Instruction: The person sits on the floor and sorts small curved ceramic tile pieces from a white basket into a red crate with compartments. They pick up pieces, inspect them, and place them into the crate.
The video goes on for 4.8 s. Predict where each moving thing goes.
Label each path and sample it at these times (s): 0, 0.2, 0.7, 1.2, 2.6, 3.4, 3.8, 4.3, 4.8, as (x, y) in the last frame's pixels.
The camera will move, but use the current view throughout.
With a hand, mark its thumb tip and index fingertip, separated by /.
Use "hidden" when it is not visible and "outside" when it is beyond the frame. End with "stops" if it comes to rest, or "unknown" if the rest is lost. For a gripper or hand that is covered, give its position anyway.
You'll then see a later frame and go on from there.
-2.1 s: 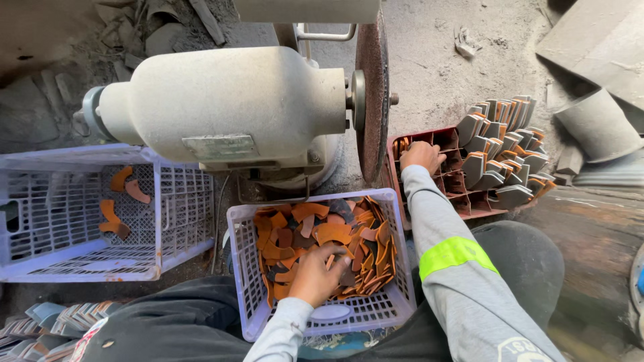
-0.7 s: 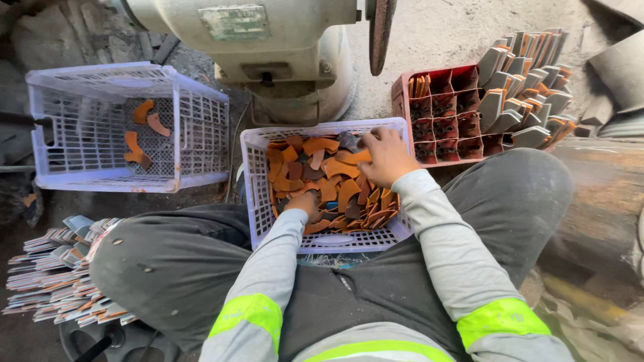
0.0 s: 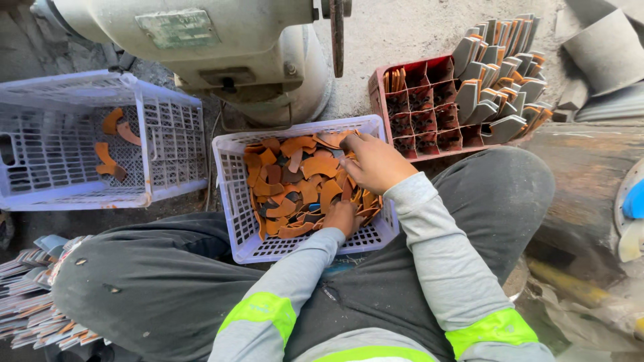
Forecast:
orange curved tile piece: hidden hidden (306, 182) (291, 174) (277, 168) (288, 166) (288, 162) (309, 177) (298, 192)
pair of orange curved tiles: hidden hidden hidden hidden hidden hidden (338, 192) (335, 172) (324, 167)
left hand: (366, 217)/(356, 212) (351, 210)/(347, 201) (316, 203)/(304, 186) (296, 174)/(291, 173) (279, 163)/(272, 139) (295, 174)/(290, 147) (293, 173)/(289, 150) (333, 180)/(326, 170) (310, 174)/(320, 172)
right hand: (344, 162)/(350, 147) (346, 162)/(352, 145) (302, 181)/(303, 176) (317, 160)/(316, 160) (323, 191)/(317, 154) (355, 222)/(360, 215) (344, 206)/(348, 195) (331, 189)/(342, 179) (321, 197)/(339, 169)

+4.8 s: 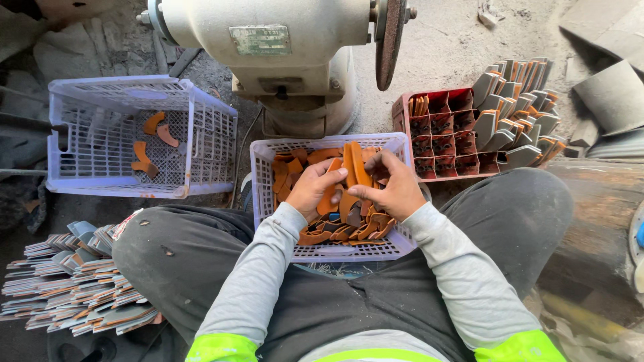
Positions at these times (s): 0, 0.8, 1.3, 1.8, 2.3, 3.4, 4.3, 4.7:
orange curved tile piece: (330, 186) (337, 177) (323, 177) (320, 176) (318, 182) (327, 179) (319, 169) (315, 165)
left hand: (344, 171)/(351, 171) (349, 175)/(356, 170) (340, 164)/(344, 151) (333, 160)/(339, 148) (324, 153)/(334, 152) (344, 164)/(347, 164) (333, 157)/(338, 157) (327, 153)/(331, 151)
right hand: (351, 191)/(369, 169) (373, 175)/(369, 160) (349, 195)/(357, 169) (350, 201)/(356, 175) (361, 190)/(353, 175) (365, 173)/(364, 171) (370, 165)/(360, 175) (383, 150)/(374, 149)

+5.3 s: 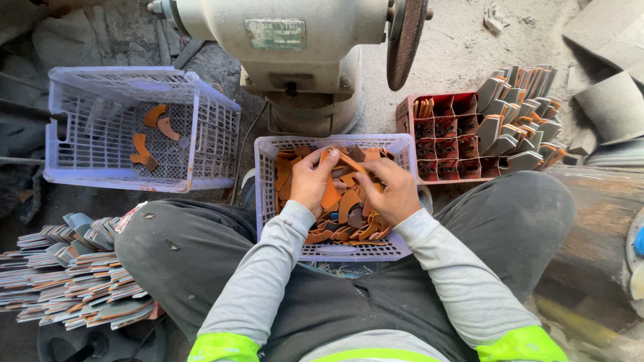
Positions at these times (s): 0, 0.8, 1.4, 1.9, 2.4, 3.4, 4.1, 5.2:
orange curved tile piece: (329, 189) (293, 156) (285, 158) hidden hidden hidden hidden hidden
bunch of orange-brown curved tiles: hidden hidden hidden (377, 184) (378, 166) (340, 169) stops
left hand: (334, 151)/(341, 148) (304, 153)/(306, 154) (297, 154)/(294, 151) (347, 171)/(348, 163) (349, 184)/(339, 179) (336, 161)/(330, 157) (324, 147)/(330, 145) (321, 147)/(328, 139)
right hand: (361, 174)/(363, 163) (373, 208)/(371, 201) (333, 207)/(324, 194) (389, 191)/(390, 185) (383, 169)/(389, 166) (343, 189)/(342, 166) (350, 183)/(343, 159) (353, 182)/(349, 173)

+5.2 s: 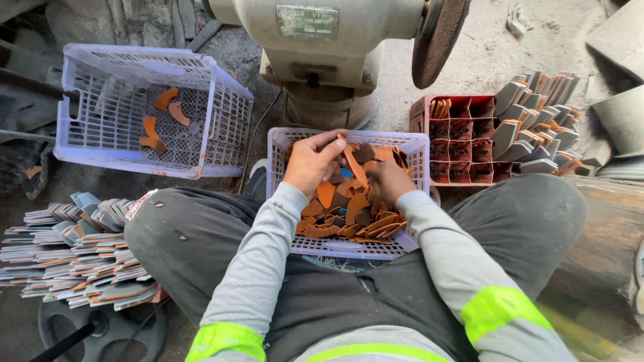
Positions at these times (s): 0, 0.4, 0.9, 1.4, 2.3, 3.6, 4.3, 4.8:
bunch of orange-brown curved tiles: (354, 164) (351, 171) (346, 169) (360, 163) (359, 167) (360, 160) (375, 166) (474, 109)
left hand: (340, 143)/(347, 135) (343, 145)/(353, 140) (342, 150)/(348, 144) (353, 155)/(357, 146) (349, 152)/(359, 141) (342, 145)/(351, 130) (374, 172)/(374, 157) (379, 179)/(375, 166)
right hand: (366, 179)/(363, 170) (366, 189)/(363, 183) (386, 157)/(385, 149) (365, 183)/(367, 165) (360, 194)/(367, 170) (367, 195)/(374, 166) (371, 170)/(384, 167) (479, 96)/(490, 98)

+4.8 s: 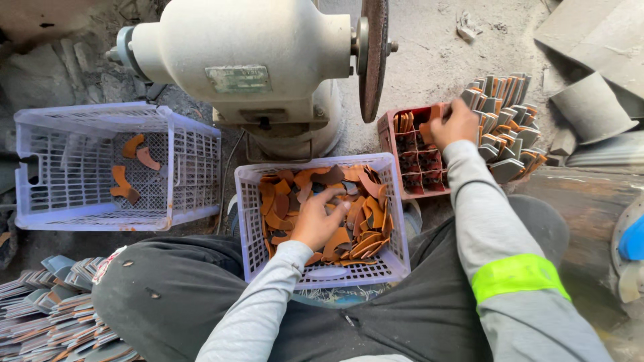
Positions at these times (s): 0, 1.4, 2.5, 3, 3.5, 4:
bunch of orange-brown curved tiles: (433, 123) (402, 134) hidden hidden hidden hidden
reddish-brown curved tile piece: hidden hidden hidden (313, 195) (315, 194) (331, 204)
brown curved tile piece: hidden hidden hidden hidden (354, 175) (359, 196)
left hand: (348, 206)/(343, 192) (321, 188)/(316, 176) (318, 189)/(316, 181) (304, 181)/(304, 178) (302, 181)/(301, 177) (316, 180)/(327, 186)
right hand: (435, 110)/(446, 110) (402, 125)/(401, 120) (368, 177)/(370, 167) (349, 196)/(343, 190) (342, 186)/(341, 180) (363, 189)/(357, 177)

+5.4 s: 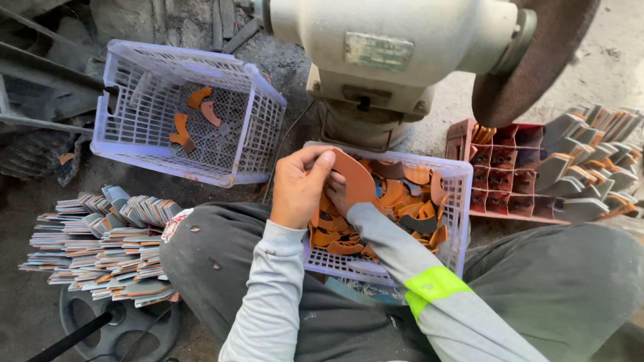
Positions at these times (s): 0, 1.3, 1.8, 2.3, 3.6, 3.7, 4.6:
reddish-brown curved tile piece: (354, 177) (409, 180) (398, 186) (392, 187) (433, 172) (435, 167) (406, 185)
black curved tile piece: hidden (413, 182) (405, 185) (400, 185) (393, 185) (396, 183) hidden
left hand: (330, 155)/(340, 153) (395, 166)/(398, 157) (386, 163)/(393, 150) (384, 160)/(395, 152) (379, 156)/(374, 155) (381, 156)/(379, 154) (388, 162)/(390, 156)
right hand: (324, 185)/(319, 162) (415, 198)/(415, 171) (406, 218)/(410, 184) (401, 221)/(406, 188) (450, 177)/(439, 176) (448, 175)/(441, 174) (423, 189)/(409, 176)

